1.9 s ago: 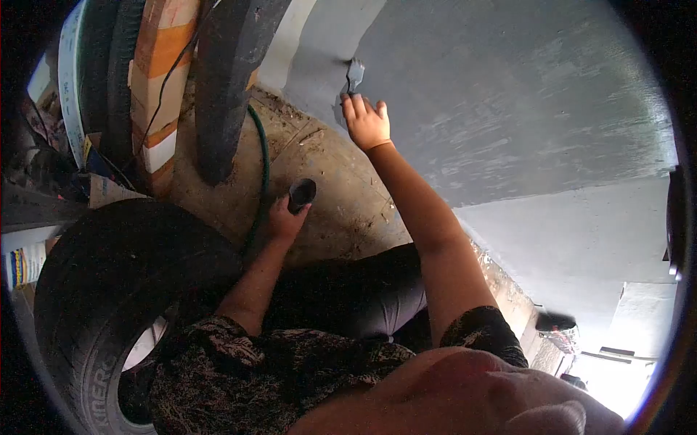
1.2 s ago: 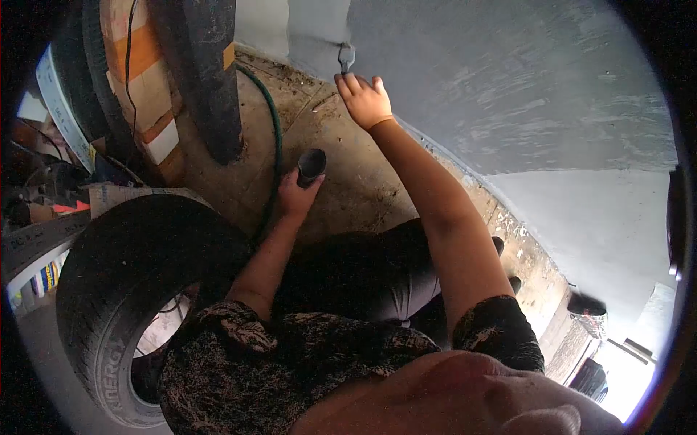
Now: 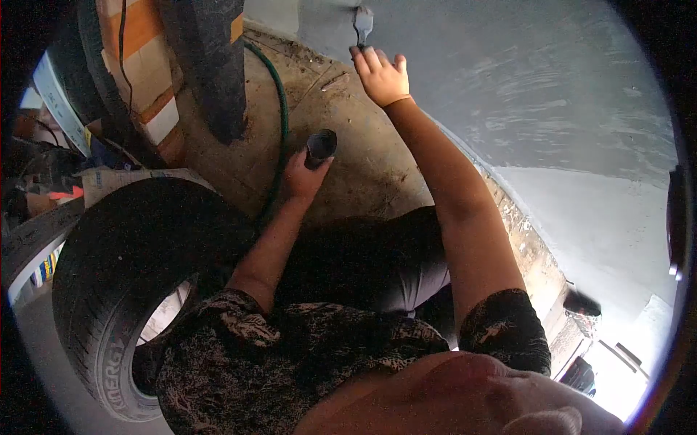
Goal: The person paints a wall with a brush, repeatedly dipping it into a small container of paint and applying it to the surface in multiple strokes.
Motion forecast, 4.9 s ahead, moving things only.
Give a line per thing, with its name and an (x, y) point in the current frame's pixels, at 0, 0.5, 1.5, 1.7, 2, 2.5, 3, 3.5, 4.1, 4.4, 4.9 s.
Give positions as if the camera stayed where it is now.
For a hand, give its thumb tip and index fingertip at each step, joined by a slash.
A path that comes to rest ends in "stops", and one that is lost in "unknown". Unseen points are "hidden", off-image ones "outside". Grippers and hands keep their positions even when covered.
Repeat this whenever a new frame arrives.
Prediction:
paint brush: (363, 33) (354, 53) (355, 67) (351, 69) (354, 69) (354, 68) (353, 68) (352, 68) (348, 58) (346, 57) (352, 64)
right hand: (363, 67)/(355, 49) (358, 78)/(349, 63) (360, 87)/(350, 74) (357, 89)/(350, 78) (357, 91)/(348, 79) (358, 88)/(351, 78) (354, 88)/(351, 79) (346, 91)/(348, 84) (352, 85)/(346, 71) (355, 84)/(346, 69) (359, 84)/(350, 72)

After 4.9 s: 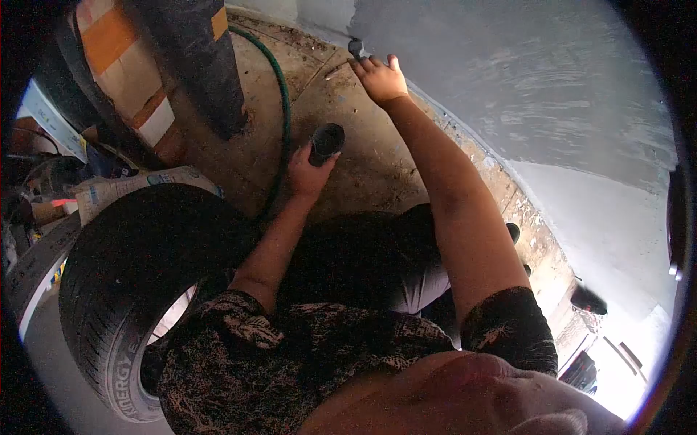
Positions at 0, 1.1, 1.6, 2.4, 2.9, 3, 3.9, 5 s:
paint brush: (356, 52) (351, 23) (342, 30) (353, 7) outside outside hidden hidden
right hand: (365, 74)/(355, 60) (357, 49)/(350, 35) (342, 52)/(339, 42) (358, 30)/(352, 19) outside outside unknown

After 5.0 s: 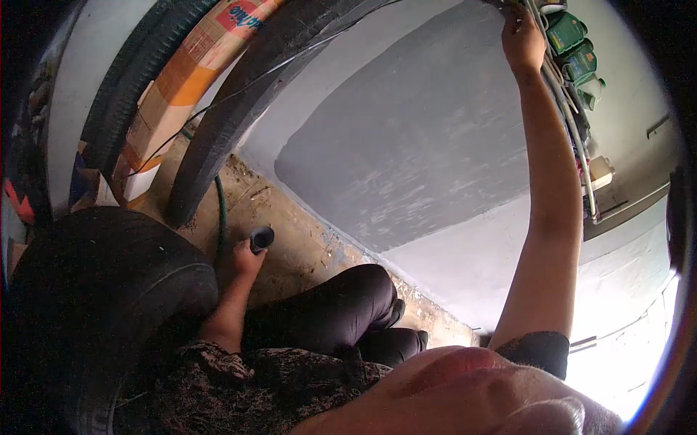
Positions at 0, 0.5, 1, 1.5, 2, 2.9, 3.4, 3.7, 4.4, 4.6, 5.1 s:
paint brush: (500, 5) (496, 2) (481, 10) (482, 10) (479, 7) (474, 11) (457, 19) (406, 51) (415, 40) (383, 64) (371, 75)
right hand: (511, 12)/(510, 5) (507, 7)/(513, 2) (482, 21)/(486, 17) (482, 26)/(484, 21) (481, 19)/(486, 8) (475, 24)/(476, 13) (456, 39)/(456, 26) (412, 71)/(411, 60) (414, 65)/(413, 51) (387, 88)/(382, 75) (374, 104)/(366, 88)

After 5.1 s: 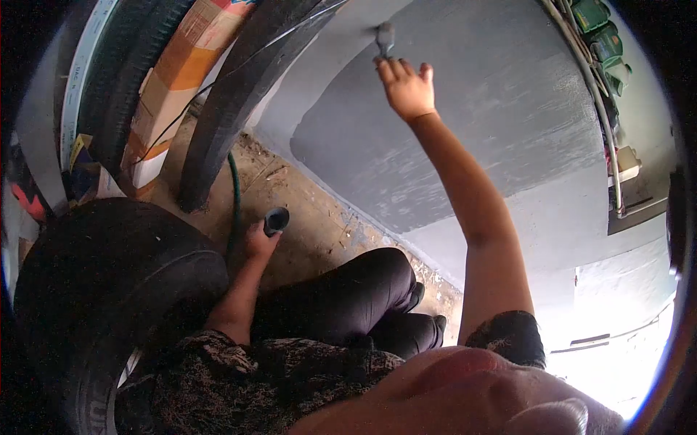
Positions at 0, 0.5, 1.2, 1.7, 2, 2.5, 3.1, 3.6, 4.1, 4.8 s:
paint brush: (384, 46) (368, 58) (319, 135) (312, 186) (307, 184) (325, 164) (309, 173) (305, 182) (307, 175) (305, 176)
small paint cup: (276, 221) (276, 221) (276, 224) (274, 229) (272, 228) (282, 186) (283, 175) (281, 180) (276, 178) (274, 178)
left hand: (279, 233)/(264, 222) (280, 232)/(264, 221) (281, 235)/(266, 222) (282, 242)/(268, 231) (282, 239)/(267, 229) (290, 199)/(275, 190) (283, 188)/(274, 172) (285, 192)/(276, 175) (279, 191)/(267, 175) (281, 192)/(265, 178)
right hand: (389, 77)/(380, 59) (371, 88)/(364, 72) (322, 145)/(323, 141) (317, 182)/(318, 179) (313, 178)/(312, 177) (346, 152)/(334, 161) (320, 170)/(315, 162) (308, 183)/(304, 174) (312, 173)/(315, 169) (312, 174)/(311, 168)

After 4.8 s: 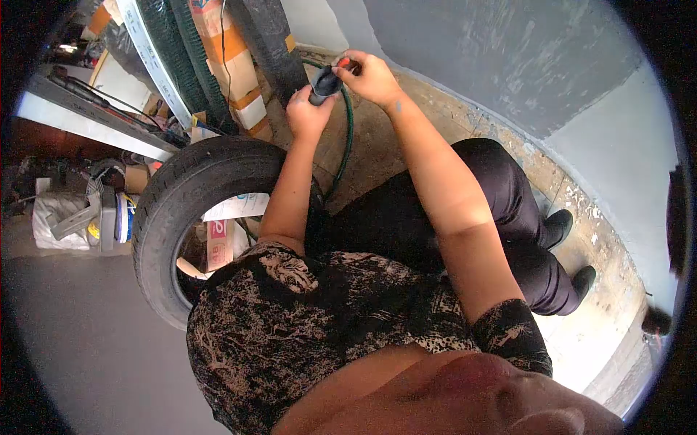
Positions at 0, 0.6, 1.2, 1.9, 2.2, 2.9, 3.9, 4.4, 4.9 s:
paint brush: (334, 74) (333, 67) (334, 66) (336, 67) (336, 68) (358, 74) hidden hidden hidden
small paint cup: (323, 86) (316, 84) (317, 84) (320, 86) (320, 86) (348, 109) (377, 136) stops
left hand: (335, 96)/(316, 89) (330, 94)/(313, 92) (328, 93)/(314, 93) (332, 95)/(319, 92) (331, 95)/(316, 95) (358, 119)/(346, 117) (380, 146)/(367, 138) stops
right hand: (337, 70)/(342, 65) (345, 64)/(344, 61) (346, 64)/(346, 61) (348, 60)/(351, 57) (347, 60)/(350, 59) (366, 60)/(374, 63) unknown

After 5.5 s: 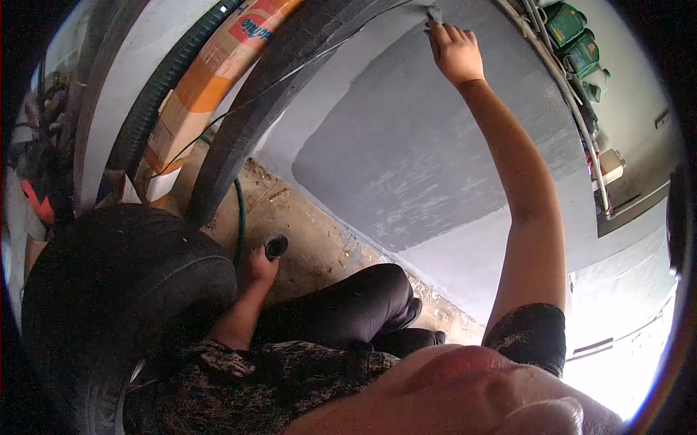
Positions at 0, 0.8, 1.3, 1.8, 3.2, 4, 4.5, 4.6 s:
paint brush: (433, 18) (457, 15) (431, 23) (400, 48) (358, 87) (325, 133) (314, 143) (310, 149)
right hand: (433, 35)/(431, 23) (451, 26)/(456, 20) (430, 35)/(433, 28) (404, 64)/(405, 55) (357, 109)/(352, 98) (324, 155)/(318, 146) (313, 164)/(308, 155) (310, 169)/(304, 159)

